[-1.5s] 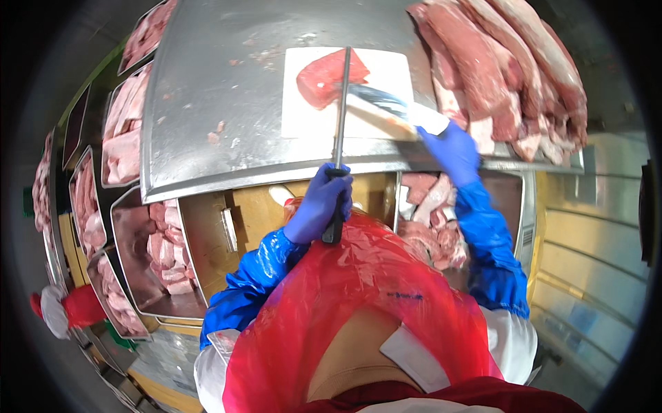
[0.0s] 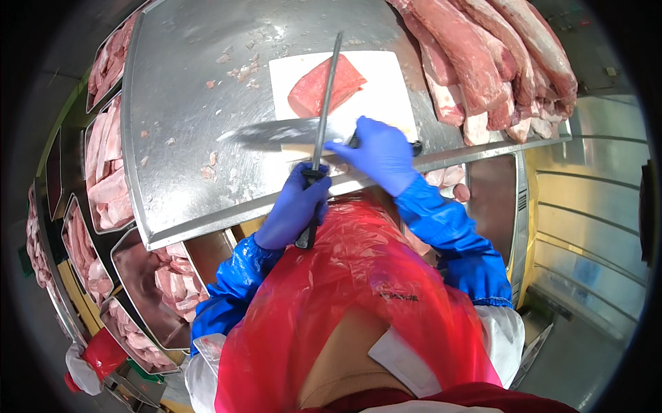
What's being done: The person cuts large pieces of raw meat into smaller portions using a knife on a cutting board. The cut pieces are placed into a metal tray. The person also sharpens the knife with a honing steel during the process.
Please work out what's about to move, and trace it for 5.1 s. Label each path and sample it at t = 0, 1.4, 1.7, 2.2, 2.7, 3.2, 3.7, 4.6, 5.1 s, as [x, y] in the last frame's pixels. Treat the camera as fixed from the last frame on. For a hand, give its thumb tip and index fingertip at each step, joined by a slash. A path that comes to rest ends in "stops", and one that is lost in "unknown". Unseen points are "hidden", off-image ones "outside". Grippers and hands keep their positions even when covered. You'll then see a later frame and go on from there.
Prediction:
large black-handled knife: [316, 134] [508, 41] [474, 17] outside outside [251, 6] [241, 45] [532, 116] [542, 137]
honing steel: [321, 139] [212, 124] stops
wheeled metal meat bin: [160, 287] [160, 287] [160, 287] [193, 287] [181, 294] [187, 322] [200, 321] [225, 294] [188, 271]
cut pork chunk: [326, 87] [155, 242] [169, 292] hidden hidden hidden hidden hidden hidden
left hand: [323, 179]/[320, 174] [136, 259]/[138, 239] [180, 291]/[177, 300] [240, 314]/[247, 318] [247, 295]/[249, 304] [235, 260]/[232, 265] [255, 296]/[249, 289] [293, 275]/[287, 273] [340, 213]/[338, 218]
right hand: [344, 143]/[375, 136] [494, 53]/[493, 65] [449, 27]/[454, 34] [333, 15]/[344, 15] [328, 17]/[337, 20] [248, 40]/[261, 42] [245, 76]/[257, 77] [505, 121]/[496, 120] [516, 146]/[507, 148]

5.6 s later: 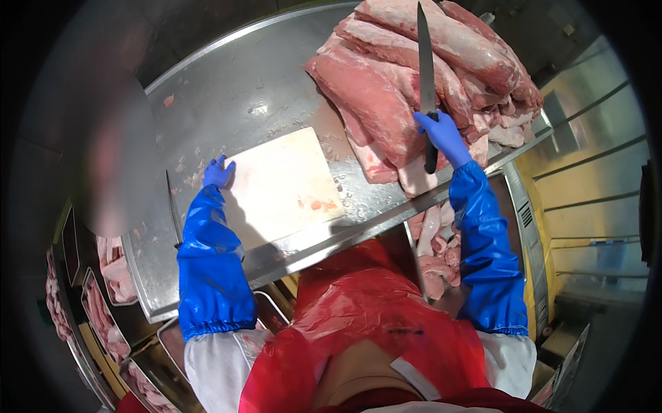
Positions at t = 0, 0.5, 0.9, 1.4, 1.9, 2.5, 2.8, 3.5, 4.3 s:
large black-handled knife: [427, 85] [409, 89] [388, 87] [276, 123] [329, 111] [286, 185] [288, 180] [287, 178] [348, 210]
white cutting board: [279, 188] [303, 203] [291, 200] stops
long pork loin: [367, 101] [367, 101] [354, 107] [260, 152] [266, 191] [275, 192] [274, 188] [271, 183] [228, 198]
left hand: [233, 163]/[222, 159] [264, 170]/[252, 163] [334, 91]/[345, 98] [246, 153]/[260, 150] [270, 208]/[240, 188] [272, 223]/[245, 194] [280, 216]/[257, 179] [276, 214]/[252, 177] [261, 169]/[242, 153]
right hand: [413, 114]/[417, 125] [403, 113]/[408, 120] [375, 106]/[375, 113] [281, 153]/[285, 158] [321, 137]/[324, 146] [304, 206]/[305, 198] [303, 206]/[303, 198] [296, 193]/[298, 191] [366, 228]/[369, 224]

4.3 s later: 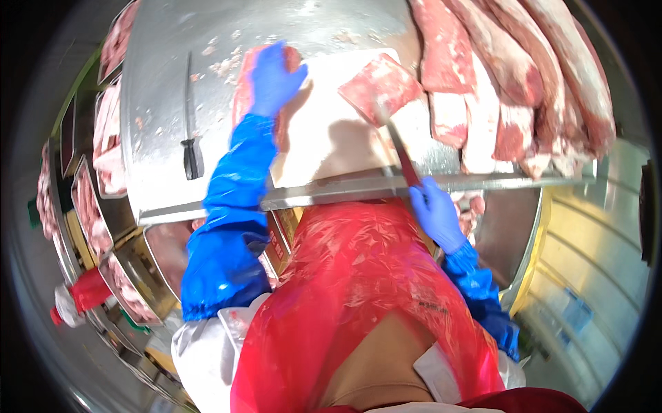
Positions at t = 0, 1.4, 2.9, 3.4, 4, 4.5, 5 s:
large black-handled knife: [403, 160] [347, 91] [343, 104] [378, 155] [310, 133] [250, 181] [475, 85]
long pork loin: [261, 95] [299, 96] [346, 92] [265, 69] [264, 162] hidden hidden
cut pork chunk: hidden hidden hidden [377, 98] [309, 171] hidden hidden
left hand: [315, 73]/[296, 46] [292, 77]/[290, 69] [337, 134]/[318, 84] [253, 50]/[264, 56] [261, 164]/[254, 139] [256, 236]/[255, 231] [424, 42]/[418, 42]
right hand: [415, 189]/[420, 185] [344, 100]/[337, 89] [359, 129]/[357, 116] [397, 180]/[399, 175] [326, 154]/[325, 145] [272, 201]/[275, 198] [472, 108]/[471, 103]

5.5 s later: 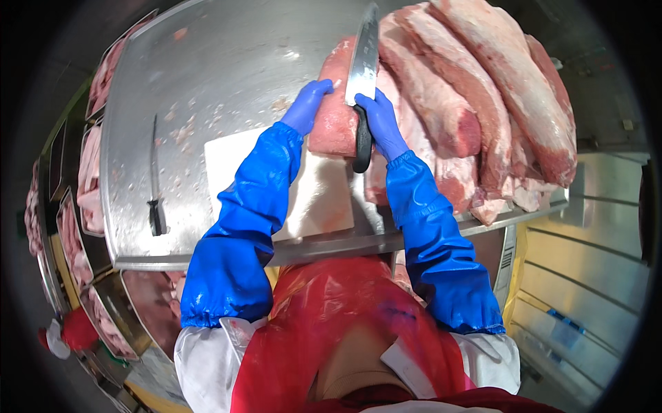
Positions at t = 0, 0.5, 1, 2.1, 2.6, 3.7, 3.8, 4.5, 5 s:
large black-handled knife: [362, 85] [289, 124] [271, 170] [378, 210] [342, 180] [303, 161] [332, 191] [375, 188] [325, 169]
long pork loin: [339, 101] [236, 193] [236, 192] [244, 129] [264, 178] [271, 164] [240, 177] [188, 185] [188, 185]
cut pork chunk: hidden hidden hidden hidden hidden hidden [319, 130] [288, 136] hidden
left hand: [327, 87]/[332, 89] [303, 199]/[297, 187] [242, 201]/[223, 157] [235, 115]/[239, 119] [261, 244]/[258, 221] [276, 185]/[250, 153] [267, 170]/[237, 144] [295, 137]/[286, 118] [187, 268]/[165, 256]
right hand: [354, 97]/[352, 89] [300, 134]/[301, 130] [283, 208]/[289, 203] [371, 235]/[372, 234] [346, 208]/[349, 201] [322, 187]/[319, 177] [348, 215]/[347, 203] [380, 216]/[381, 216] [327, 190]/[333, 189]

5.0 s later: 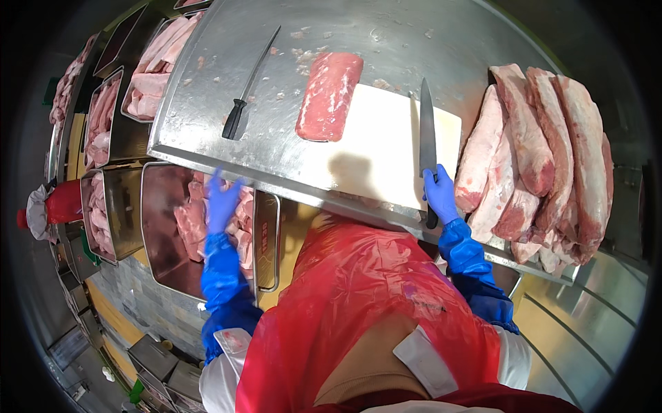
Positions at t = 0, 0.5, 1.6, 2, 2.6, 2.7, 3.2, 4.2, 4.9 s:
large black-handled knife: [428, 153] [455, 198] [367, 135] [422, 213] [508, 248] [518, 250] [452, 197] [520, 214] [522, 135]
long pork loin: [329, 96] [345, 80] [381, 113] [403, 119] [403, 119] [403, 119] [329, 105] hidden hidden
small pork end piece: hidden hidden hidden [350, 134] [453, 219] [470, 273] hidden hidden hidden
left hand: [249, 184]/[226, 163] [337, 80]/[334, 60] [348, 133]/[343, 128] [339, 117]/[329, 100] [420, 210]/[432, 197] [428, 204]/[444, 179] [306, 112]/[312, 108] [532, 135]/[502, 102] [495, 112]/[498, 121]
right hand: [424, 171]/[426, 172] [445, 216]/[444, 219] [383, 160]/[383, 151] [440, 238]/[443, 232] [492, 263]/[489, 264] [499, 265]/[495, 265] [446, 216]/[444, 219] [505, 230]/[500, 232] [516, 141]/[516, 128]

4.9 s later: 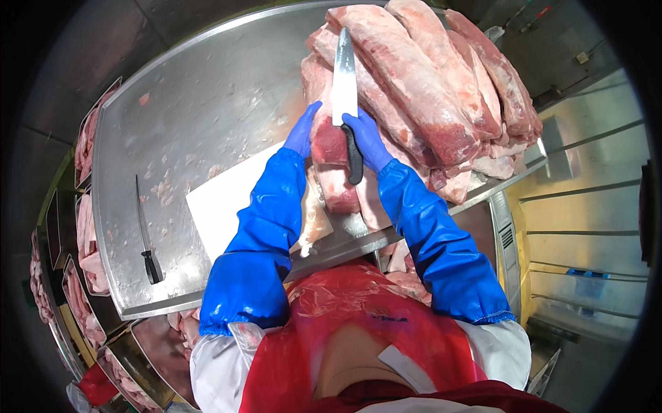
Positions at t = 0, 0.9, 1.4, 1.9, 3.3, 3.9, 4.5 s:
large black-handled knife: [346, 105] [287, 180] [316, 163] [278, 197] [295, 209] [301, 188] [322, 165]
long fatty pork loin: [325, 112] [213, 208] [228, 223] [223, 237] [223, 232] [211, 242] [218, 234]
left hand: [317, 107]/[331, 109] [229, 194]/[213, 173] [268, 212]/[248, 177] [223, 266]/[197, 242] stops
right hand: [342, 118]/[339, 104] [285, 199]/[288, 197] [311, 182]/[311, 181] [304, 219]/[303, 204] [318, 210]/[320, 207] [325, 197]/[330, 195] [326, 194]/[334, 190]

